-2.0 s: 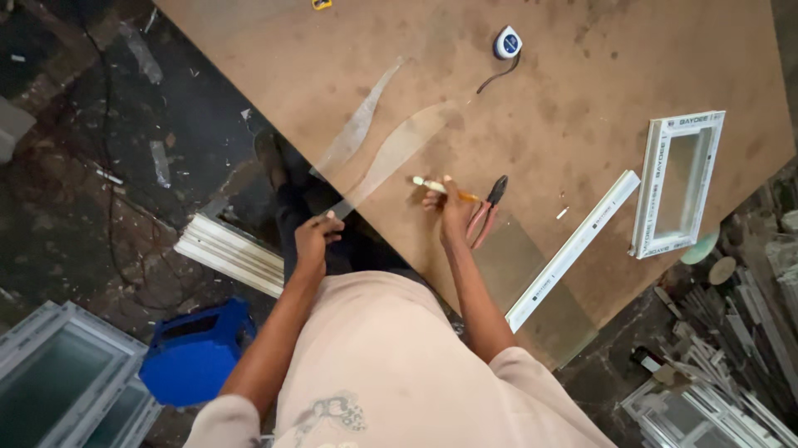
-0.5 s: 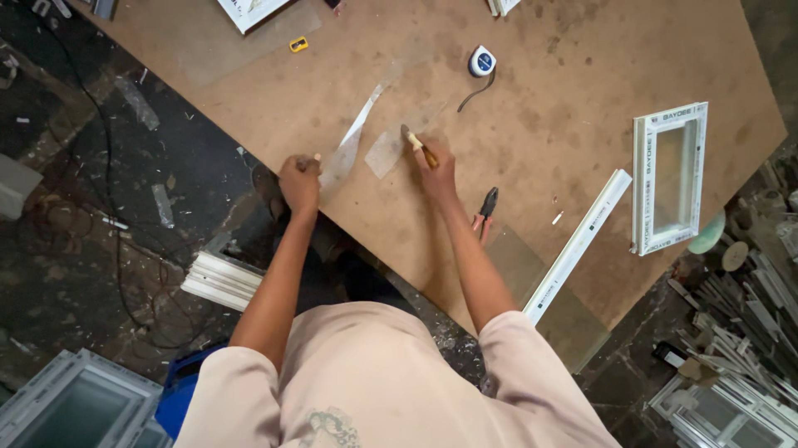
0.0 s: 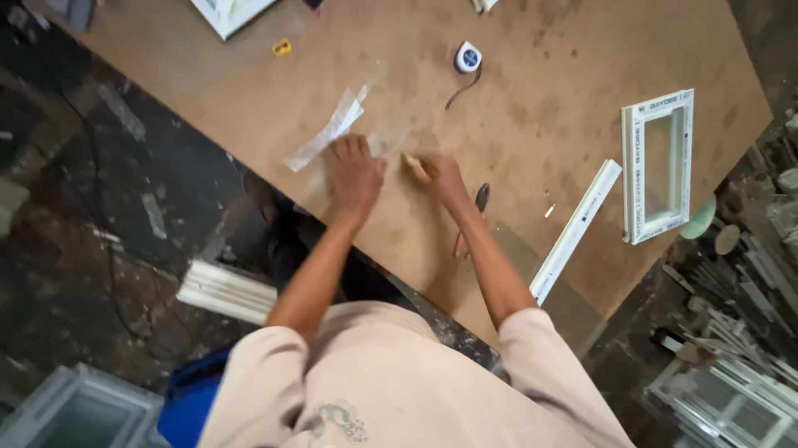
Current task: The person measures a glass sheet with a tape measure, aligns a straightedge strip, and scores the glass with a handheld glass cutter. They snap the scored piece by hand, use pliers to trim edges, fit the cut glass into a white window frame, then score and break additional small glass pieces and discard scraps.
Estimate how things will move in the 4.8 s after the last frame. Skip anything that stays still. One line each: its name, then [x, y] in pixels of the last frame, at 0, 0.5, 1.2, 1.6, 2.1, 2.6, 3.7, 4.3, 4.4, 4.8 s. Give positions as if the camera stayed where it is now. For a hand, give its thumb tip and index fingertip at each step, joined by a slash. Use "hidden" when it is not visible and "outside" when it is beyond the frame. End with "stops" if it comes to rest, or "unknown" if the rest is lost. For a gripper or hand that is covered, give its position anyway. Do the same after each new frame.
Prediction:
glass cutter with amber handle: [418, 167] [441, 195] [451, 212] [344, 194] [375, 201] [365, 192] [389, 214] [381, 180] [380, 186] [369, 189]
long tapered glass strip: [363, 95] [363, 95] [363, 95] [330, 162] [344, 128] [354, 139] [341, 171] [356, 171] [358, 169] [353, 182]
four-sided glass shard: [388, 137] [399, 145] [389, 175] stops
left hand: [376, 161]/[359, 142] [400, 153]/[383, 145] [372, 186]/[360, 173] [309, 197]/[301, 207] [312, 203]/[317, 216] [323, 217]/[324, 233] [329, 206]/[298, 183] [340, 226]/[333, 223] stops
right hand: [417, 157]/[409, 142] [450, 178]/[433, 180] [452, 205]/[444, 197] [343, 197]/[341, 181] [381, 185]/[364, 190] [379, 174]/[365, 185] [388, 212]/[381, 205] [383, 181]/[383, 167] [381, 186]/[381, 173] [372, 193]/[371, 179]

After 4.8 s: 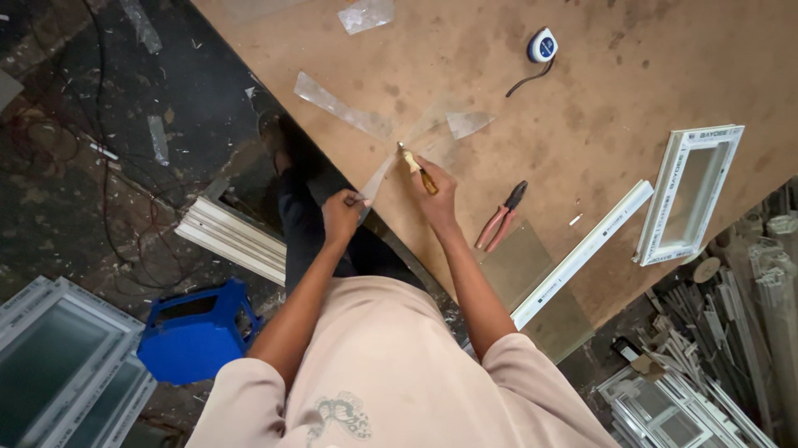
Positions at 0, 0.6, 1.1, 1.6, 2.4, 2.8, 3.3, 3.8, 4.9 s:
glass cutter with amber handle: [416, 168] [414, 168] [410, 165] [433, 171] [449, 197] [483, 199] stops
curved glass strip: [342, 108] [342, 108] [342, 108] [342, 108] [342, 108] [374, 136] [363, 116] [368, 112] [376, 93]
long tapered glass strip: [394, 154] [393, 148] [390, 149] [407, 144] [397, 150] [444, 111] [430, 129] [417, 146] [374, 121]
left hand: [371, 196]/[362, 193] [369, 197]/[364, 195] [368, 196]/[362, 194] [374, 205]/[373, 207] [367, 175]/[361, 168] [354, 116]/[355, 98] [351, 120]/[356, 107] [344, 122]/[354, 110] [374, 111]/[371, 124]
right hand: [414, 171]/[415, 156] [411, 170]/[413, 158] [406, 166]/[408, 154] [450, 158]/[428, 158] [476, 180]/[449, 188] [493, 181]/[489, 197] [448, 108]/[442, 82] [432, 141]/[438, 147] [375, 114]/[379, 110]

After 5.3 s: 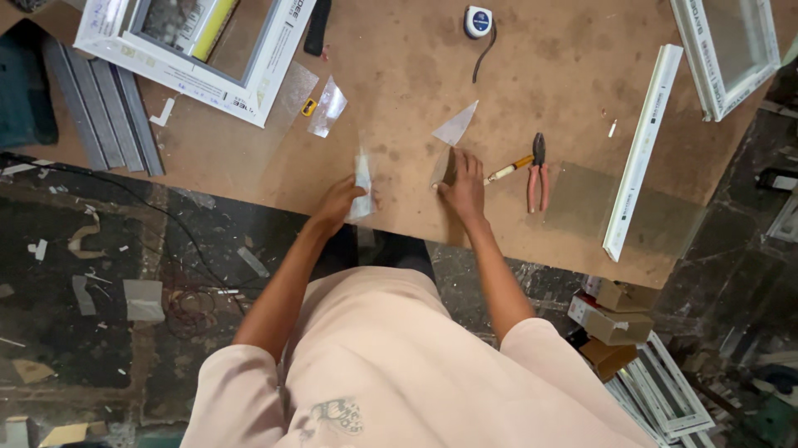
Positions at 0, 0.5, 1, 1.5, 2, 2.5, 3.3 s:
curved glass strip: [362, 187] [373, 172] [362, 179] [362, 175] [347, 175] [314, 193] [299, 267]
four-sided glass shard: [444, 172] [386, 186] hidden hidden hidden hidden hidden
triangular glass shard: [455, 126] [455, 126] [453, 134] [430, 163] hidden hidden hidden
short wide glass offcut: [327, 108] [327, 108] [327, 108] [327, 108] [327, 108] [360, 119] [311, 268]
left hand: [370, 184]/[381, 175] [371, 159]/[392, 165] [364, 174]/[373, 165] [351, 160]/[367, 152] [350, 176]/[354, 154] [321, 209]/[316, 177] [287, 286]/[288, 270]
right hand: [434, 185]/[455, 140] [400, 166]/[403, 153] [451, 146]/[452, 112] [425, 147]/[433, 133] [350, 120]/[342, 94] [346, 127]/[333, 100] [294, 294]/[275, 274]

